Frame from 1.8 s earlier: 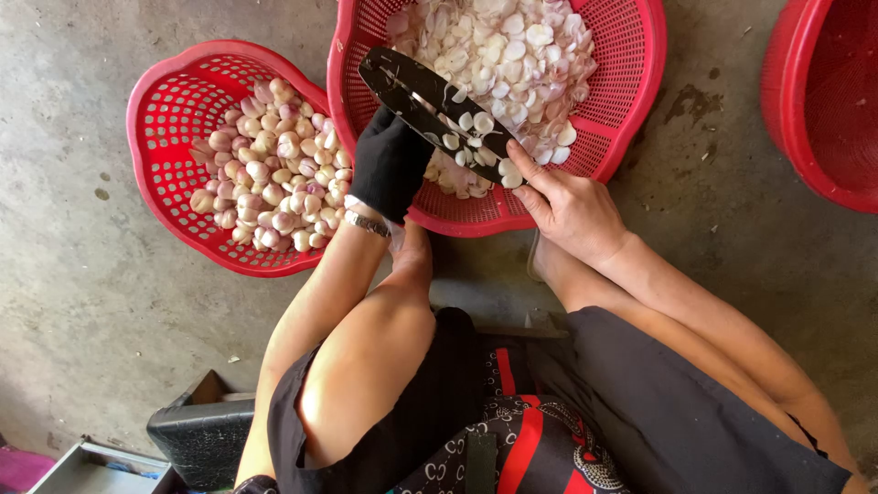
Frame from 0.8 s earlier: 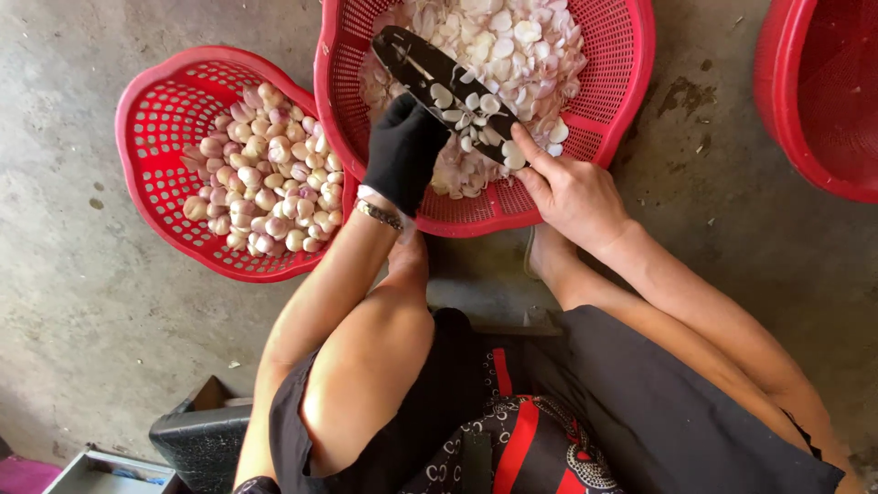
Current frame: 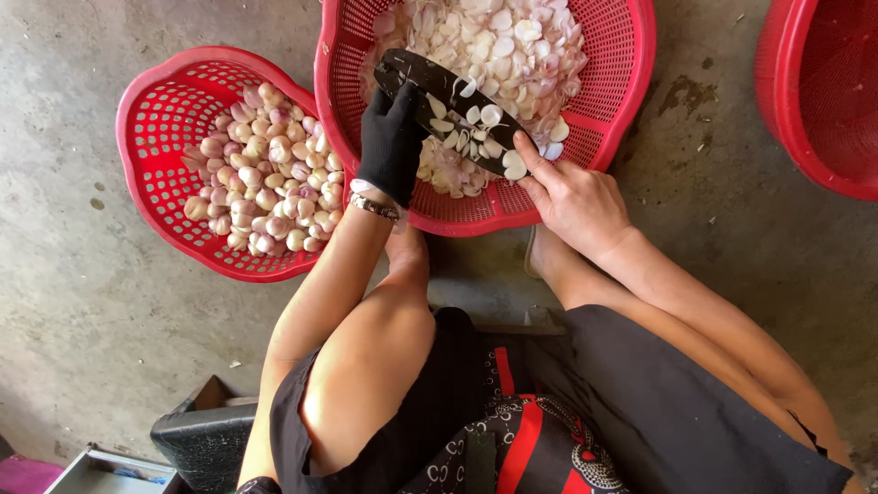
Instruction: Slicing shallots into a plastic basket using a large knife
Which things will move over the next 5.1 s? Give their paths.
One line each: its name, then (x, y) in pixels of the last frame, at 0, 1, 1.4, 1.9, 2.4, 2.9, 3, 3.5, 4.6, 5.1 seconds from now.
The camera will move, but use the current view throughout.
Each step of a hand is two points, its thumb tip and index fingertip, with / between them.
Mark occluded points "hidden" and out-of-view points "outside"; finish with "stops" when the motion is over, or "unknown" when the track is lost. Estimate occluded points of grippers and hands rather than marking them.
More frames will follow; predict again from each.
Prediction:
large black slicing knife: (464, 118) (466, 123) (500, 94) (531, 88) (492, 99) (482, 106) (487, 103) (497, 102) (438, 131) (473, 98)
left hand: (409, 92)/(411, 80) (418, 110)/(417, 93) (421, 89)/(403, 47) (462, 60)/(459, 49) (464, 113)/(464, 85) (443, 85)/(446, 72) (445, 88)/(450, 81) (262, 103)/(256, 99) (395, 112)/(394, 103) (439, 115)/(438, 111)
right hand: (529, 179)/(521, 135) (528, 182)/(522, 139) (549, 166)/(550, 122) (568, 176)/(571, 132) (544, 172)/(550, 125) (546, 176)/(545, 129) (550, 178)/(545, 131) (551, 174)/(550, 132) (511, 190)/(497, 147) (528, 174)/(517, 133)

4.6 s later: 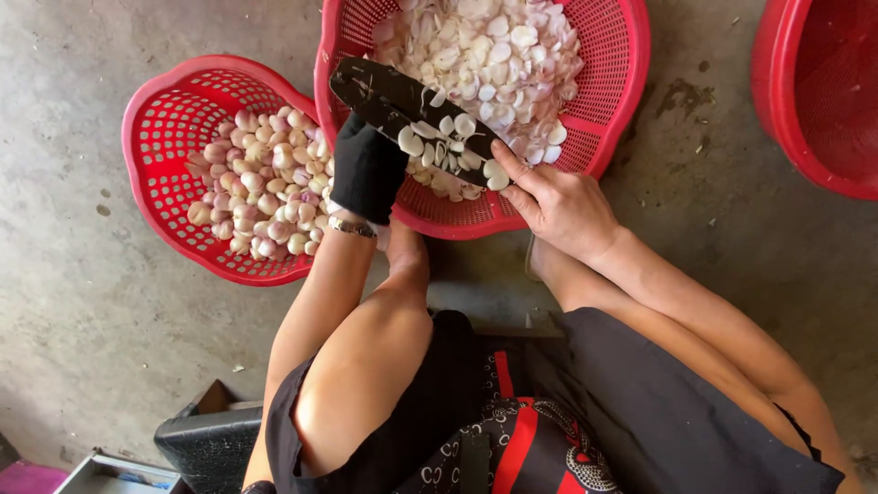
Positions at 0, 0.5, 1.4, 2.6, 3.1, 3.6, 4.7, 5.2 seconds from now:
large black slicing knife: (434, 129) (468, 95) (470, 117) (470, 127) (467, 127) (499, 111) (450, 111) (456, 103)
peeled shallot: hidden (460, 125) (436, 94) (450, 111) (436, 108) hidden hidden hidden
peeled shallot: hidden hidden hidden hidden hidden hidden (412, 114) (454, 137)
left hand: (392, 111)/(390, 102) (435, 114)/(435, 110) (427, 106)/(410, 69) (410, 89)/(412, 79) (411, 94)/(412, 78) (314, 110)/(308, 98) (405, 117)/(404, 103) (430, 126)/(432, 121)
right hand: (508, 187)/(493, 144) (525, 171)/(513, 130) (529, 180)/(523, 136) (529, 186)/(522, 142) (528, 184)/(523, 141) (544, 181)/(541, 144) (515, 179)/(502, 136) (515, 178)/(502, 136)

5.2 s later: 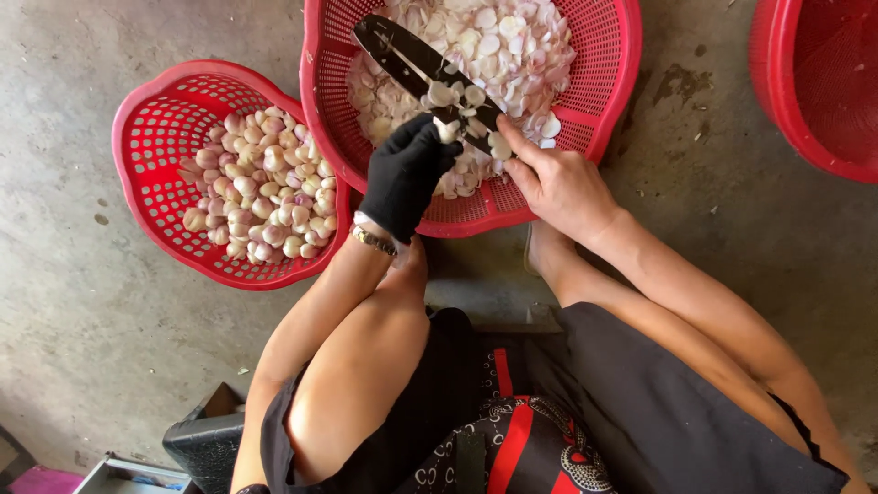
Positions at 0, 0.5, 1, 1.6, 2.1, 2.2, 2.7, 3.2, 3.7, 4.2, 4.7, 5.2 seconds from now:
large black slicing knife: (444, 96) (450, 101) (448, 127) (454, 122) (456, 116) (454, 118) (458, 115) (455, 110) (455, 114) (455, 118) (455, 126) (461, 126)
peeled shallot: (446, 130) (434, 110) hidden hidden hidden hidden hidden hidden hidden hidden hidden hidden
left hand: (421, 121)/(423, 116) (423, 109)/(423, 106) (430, 120)/(423, 122) (440, 132)/(410, 92) (412, 96)/(418, 84) (410, 97)/(417, 86) (415, 99)/(425, 92) (399, 87)/(406, 79) (396, 91)/(407, 83) (397, 88)/(403, 77) (396, 90)/(407, 81) (401, 94)/(412, 88)
right hand: (508, 170)/(493, 128) (516, 168)/(499, 125) (519, 175)/(503, 133) (519, 180)/(506, 136) (521, 174)/(513, 128) (520, 174)/(512, 129) (522, 173)/(514, 128) (519, 171)/(513, 124) (521, 173)/(513, 128) (522, 174)/(514, 130) stops

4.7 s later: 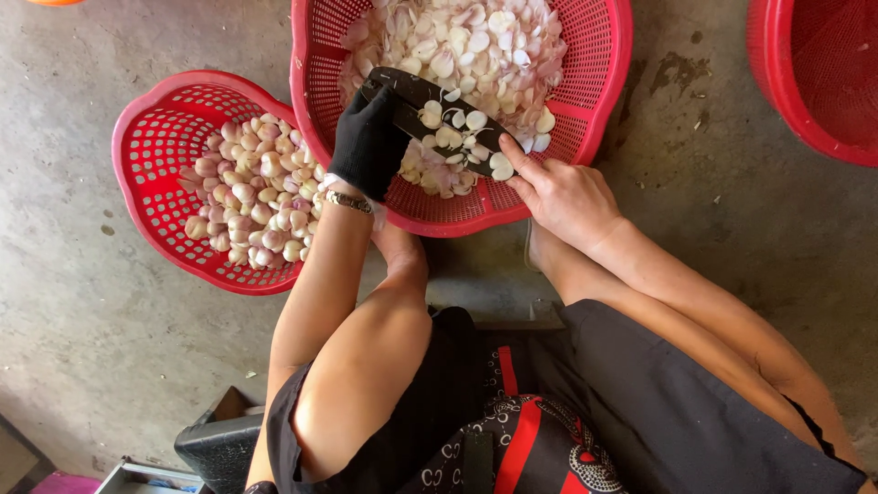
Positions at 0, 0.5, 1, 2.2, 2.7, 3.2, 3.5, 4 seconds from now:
large black slicing knife: (447, 128) (453, 127) (452, 130) (465, 113) (435, 108) (436, 113) (442, 114) (429, 129)
peeled shallot: hidden hidden hidden hidden (298, 127) (388, 113) (394, 115) (401, 113)
left hand: (387, 94)/(397, 85) (392, 98)/(403, 91) (403, 107)/(413, 101) (282, 145)/(281, 135) (288, 142)/(285, 114) (380, 118)/(384, 103) (381, 119)/(393, 97) (385, 117)/(390, 104)
right hand: (518, 178)/(507, 136) (518, 179)/(509, 136) (518, 178)/(508, 137) (528, 174)/(519, 133) (505, 174)/(498, 129) (509, 180)/(497, 135) (513, 180)/(504, 136) (508, 184)/(488, 143)

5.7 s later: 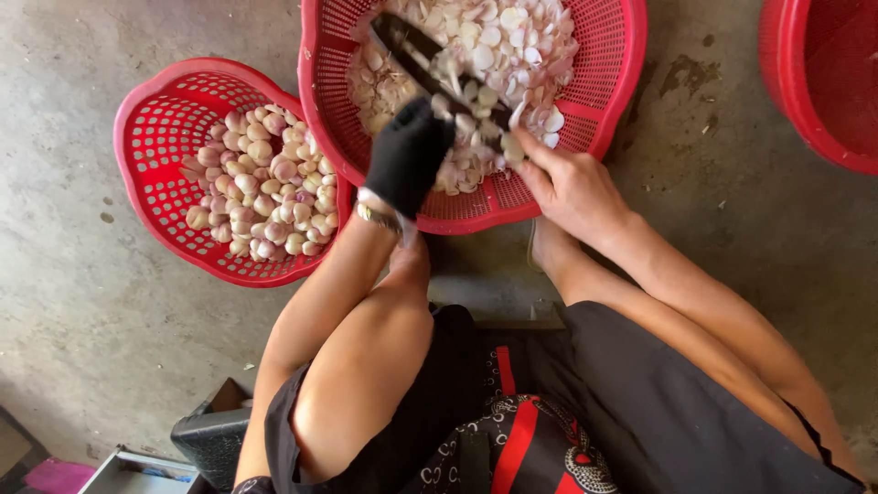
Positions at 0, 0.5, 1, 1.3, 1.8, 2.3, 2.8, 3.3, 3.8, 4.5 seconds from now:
large black slicing knife: (458, 96) (461, 82) (451, 107) (454, 102) (462, 106) (464, 118) (464, 125) (512, 121) stops
peeled shallot: (440, 106) (465, 115) (433, 119) (438, 115) hidden hidden hidden hidden hidden hidden
left hand: (433, 113)/(425, 109) (431, 113)/(430, 105) (425, 112)/(429, 105) (430, 120)/(431, 104) (434, 118)/(429, 95) (405, 82)/(415, 76) (403, 91)/(415, 86) (377, 114)/(368, 80) (283, 122)/(277, 110) (262, 123)/(261, 117)
right hand: (521, 172)/(508, 134) (523, 163)/(508, 123) (520, 167)/(503, 126) (523, 165)/(516, 123) (530, 166)/(521, 120) (529, 174)/(519, 131) (530, 176)/(520, 135) (534, 268)/(526, 264) (555, 230)/(560, 230) (568, 221)/(565, 225)

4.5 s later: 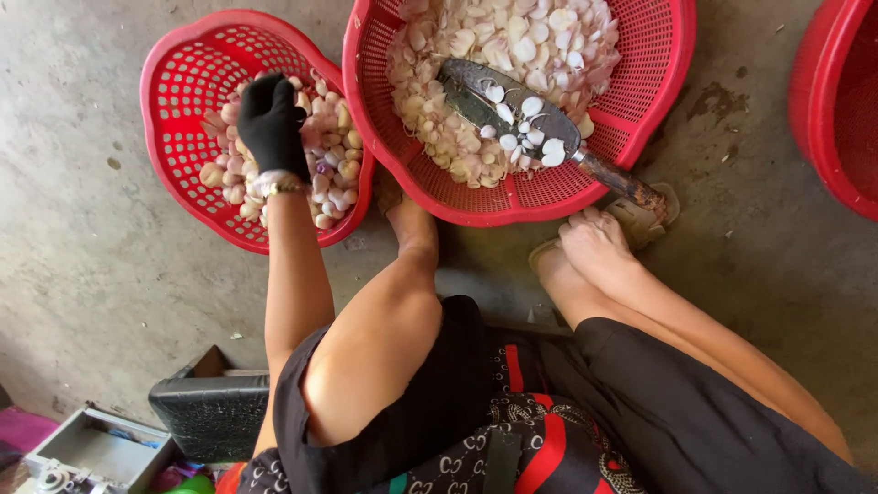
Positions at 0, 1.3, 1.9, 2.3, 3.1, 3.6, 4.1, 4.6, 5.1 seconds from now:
large black slicing knife: (535, 126) (496, 125) (502, 120) (501, 124) (516, 124) (536, 108) (496, 115) (476, 120) (486, 112)
peeled shallot: hidden hidden hidden hidden hidden hidden (359, 72) (454, 106) (463, 121)
left hand: (289, 87)/(288, 81) (455, 124)/(461, 108) (457, 83)/(451, 55) (460, 80)/(453, 74) (458, 84)/(454, 72) (306, 82)/(298, 77) (355, 79)/(348, 57) (462, 138)/(456, 111) (463, 130)/(471, 120)
right hand: (576, 231)/(572, 234) (559, 190)/(564, 175) (562, 183)/(575, 169) (560, 185)/(570, 173) (569, 188)/(574, 176) (571, 181)/(569, 186) (554, 180)/(551, 157) (539, 184)/(542, 157) (549, 178)/(549, 153)

